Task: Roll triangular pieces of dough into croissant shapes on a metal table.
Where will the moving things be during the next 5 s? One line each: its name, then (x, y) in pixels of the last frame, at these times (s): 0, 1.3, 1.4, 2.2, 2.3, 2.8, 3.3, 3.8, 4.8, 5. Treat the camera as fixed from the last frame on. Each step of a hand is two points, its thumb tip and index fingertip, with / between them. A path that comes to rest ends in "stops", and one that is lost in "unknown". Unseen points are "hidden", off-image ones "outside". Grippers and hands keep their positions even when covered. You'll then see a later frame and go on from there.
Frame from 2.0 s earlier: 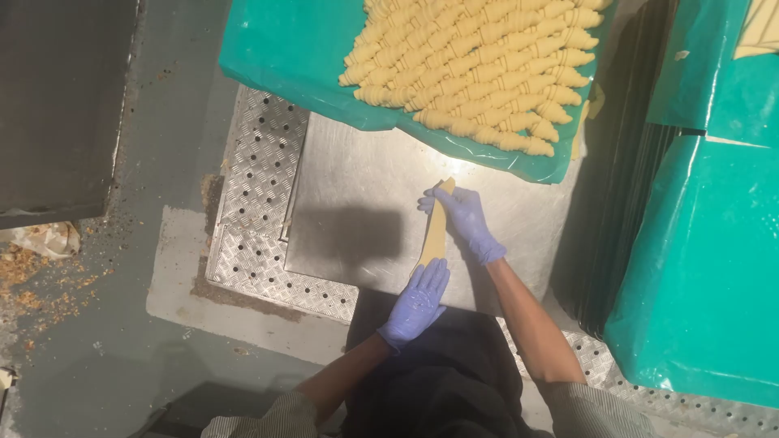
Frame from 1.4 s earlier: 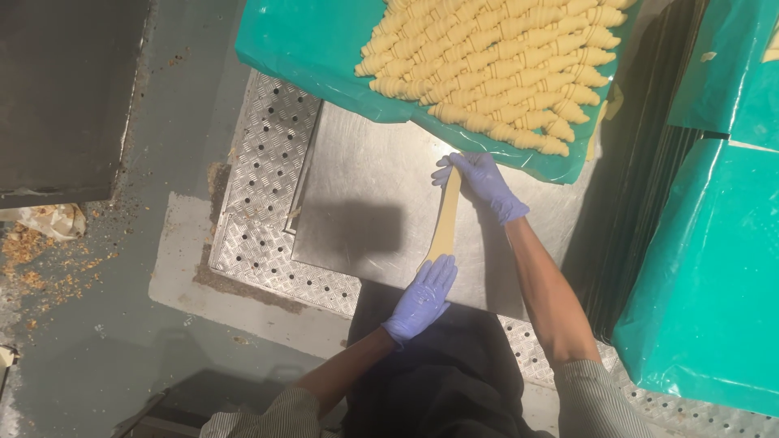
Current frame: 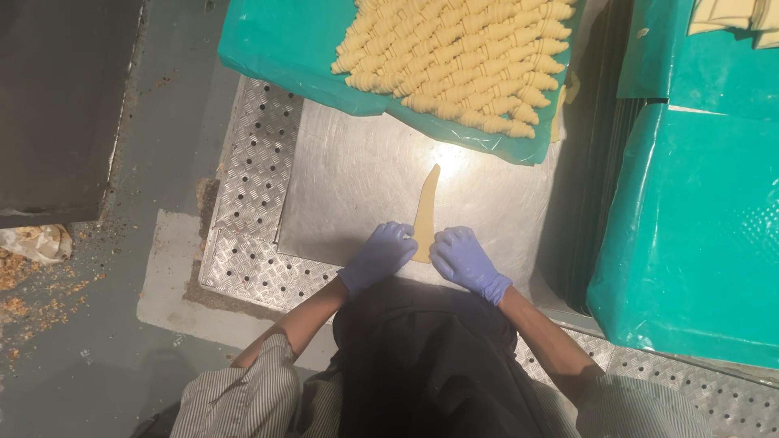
left hand: (409, 251)/(407, 250) (415, 256)/(409, 255) (419, 258)/(410, 255) (419, 256)/(415, 246) (416, 258)/(415, 251) (416, 256)/(416, 248) (417, 254)/(421, 244) (419, 247)/(417, 241) (422, 240)/(423, 226) (421, 236)/(422, 225)
right hand: (435, 259)/(435, 253) (426, 261)/(433, 256) (426, 258)/(434, 254) (429, 259)/(432, 252) (429, 257)/(432, 251) (431, 253)/(431, 246) (430, 253)/(430, 244) (429, 252)/(430, 242) (429, 239)/(430, 228) (428, 238)/(429, 227)

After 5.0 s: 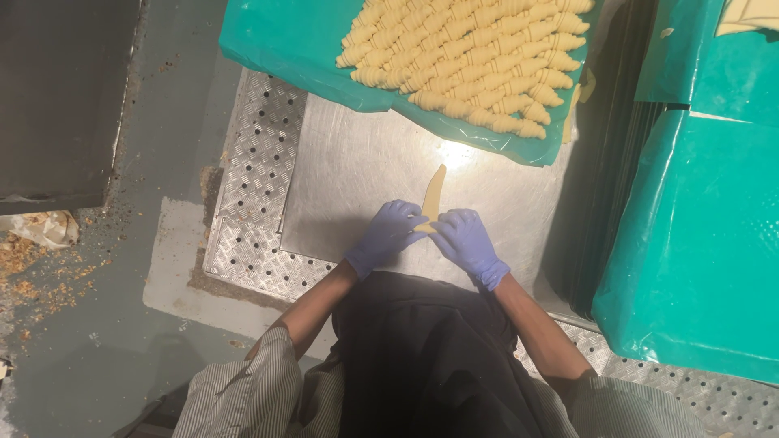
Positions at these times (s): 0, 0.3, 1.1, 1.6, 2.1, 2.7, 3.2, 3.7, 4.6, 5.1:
pale yellow croissant dough piece: (430, 213) (430, 210) (439, 200) (450, 207) (458, 219) (465, 223) (469, 225) (468, 221) (450, 198) (351, 63)
left hand: (424, 235)/(425, 223) (428, 231)/(428, 215) (431, 208)/(435, 198) (447, 222)/(455, 212) (447, 225)/(462, 212) (460, 231)/(473, 218) (459, 229)/(473, 216) (462, 231)/(476, 215) (450, 205)/(459, 185) (348, 74)/(349, 54)
right hand: (431, 237)/(432, 226) (432, 230)/(433, 220) (441, 216)/(459, 173) (452, 217)/(455, 172) (469, 228)/(472, 183) (472, 229)/(476, 185) (480, 226)/(484, 186) (475, 224)/(481, 186) (466, 198)/(480, 157) (478, 183)/(498, 150)

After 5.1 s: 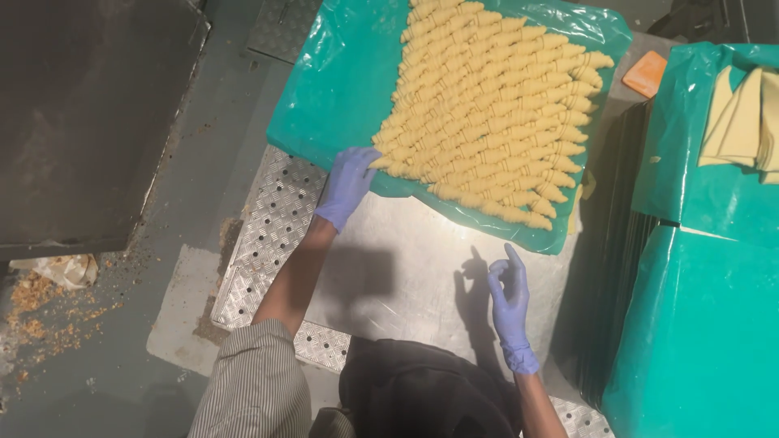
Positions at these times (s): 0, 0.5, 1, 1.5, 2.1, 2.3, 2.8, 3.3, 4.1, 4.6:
pale yellow croissant dough piece: hidden outside outside outside (570, 252) (459, 311) (451, 332) (442, 334) (452, 303) (452, 305)
left hand: (374, 169)/(377, 153) (365, 168)/(373, 150) (373, 230)/(379, 217) (431, 314)/(439, 300) (509, 323)/(526, 295) (445, 311)/(458, 312) (447, 352)/(454, 340) (453, 386)/(449, 368) (449, 371)/(454, 333) (458, 376)/(456, 331)
right hand: (488, 276)/(507, 247) (488, 290)/(499, 263) outside outside (583, 249)/(569, 252) (472, 359)/(469, 336) (464, 305)/(445, 302) (443, 303)/(430, 303) (467, 238)/(452, 240) (470, 224)/(461, 221)

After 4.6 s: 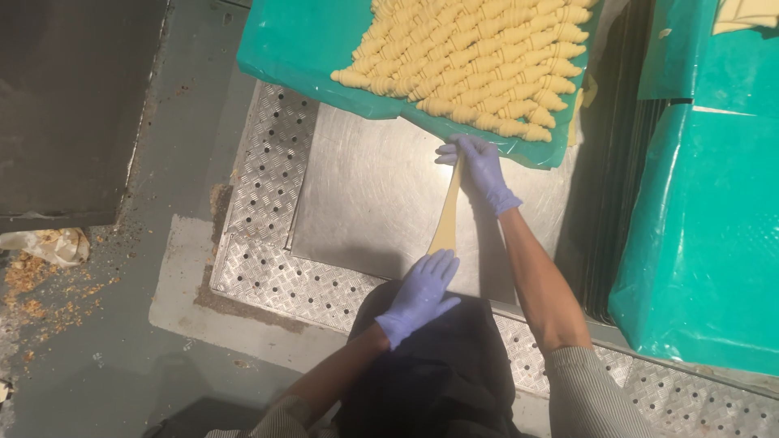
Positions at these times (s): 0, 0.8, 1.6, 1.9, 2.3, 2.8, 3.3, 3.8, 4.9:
pale yellow croissant dough piece: (446, 224) (440, 240) (440, 238) (443, 239) (445, 237) stops
left hand: (456, 300)/(452, 255) (412, 271)/(417, 269) (417, 271)/(422, 265) (427, 278)/(426, 267) (437, 273)/(431, 265) (436, 271)/(435, 262) (430, 265)/(436, 259) (435, 265)/(434, 260) (441, 259)/(442, 244)
right hand: (460, 137)/(450, 138) (447, 279)/(448, 271) (447, 282)/(447, 271) (440, 280)/(448, 269) (439, 272)/(449, 269) (444, 275)/(447, 269) (445, 271)/(448, 265) (443, 269)/(447, 260) (447, 259)/(449, 248)

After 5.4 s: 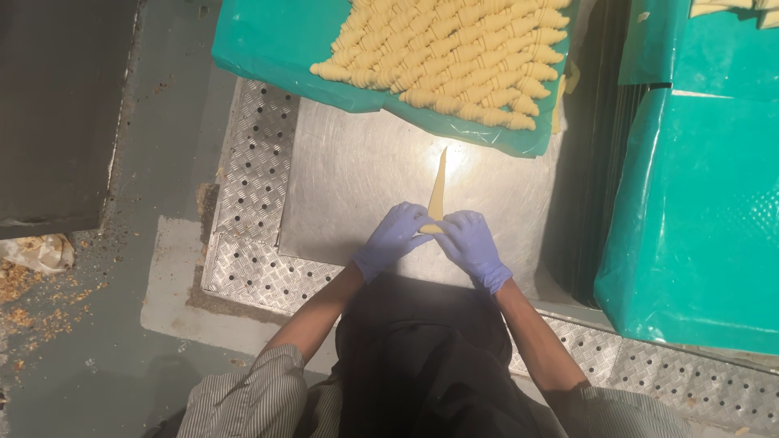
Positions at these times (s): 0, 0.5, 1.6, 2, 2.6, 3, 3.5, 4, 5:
pale yellow croissant dough piece: (435, 214) (441, 206) (552, 231) (521, 238) (508, 226) (512, 223) (509, 222) (517, 218) (510, 208)
left hand: (432, 238)/(433, 219) (440, 224)/(454, 213) (517, 241)/(526, 227) (509, 249)/(522, 239) (500, 239)/(514, 218) (496, 234)/(510, 219) (500, 236)/(510, 223) (498, 234)/(508, 210) (495, 232)/(494, 226)
right hand: (436, 237)/(437, 224) (443, 227)/(456, 194) (544, 249)/(548, 196) (521, 246)/(533, 191) (509, 238)/(522, 187) (510, 236)/(525, 185) (513, 236)/(526, 188) (518, 229)/(532, 182) (516, 203)/(526, 166)

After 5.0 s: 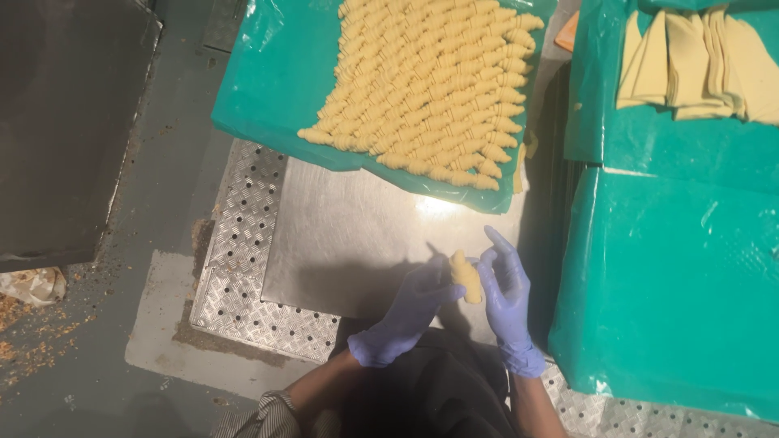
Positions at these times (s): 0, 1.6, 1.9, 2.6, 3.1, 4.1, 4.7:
pale yellow croissant dough piece: (465, 277) outside outside stops
pale yellow croissant dough piece: (757, 80) (757, 80) (757, 80) (757, 80) (757, 80) outside outside
left hand: (459, 291)/(459, 285) (308, 2)/outside (317, 60)/(323, 46) (433, 267)/(441, 257) (467, 276)/(473, 265) (479, 275)/(485, 263) (486, 278)/(491, 265)

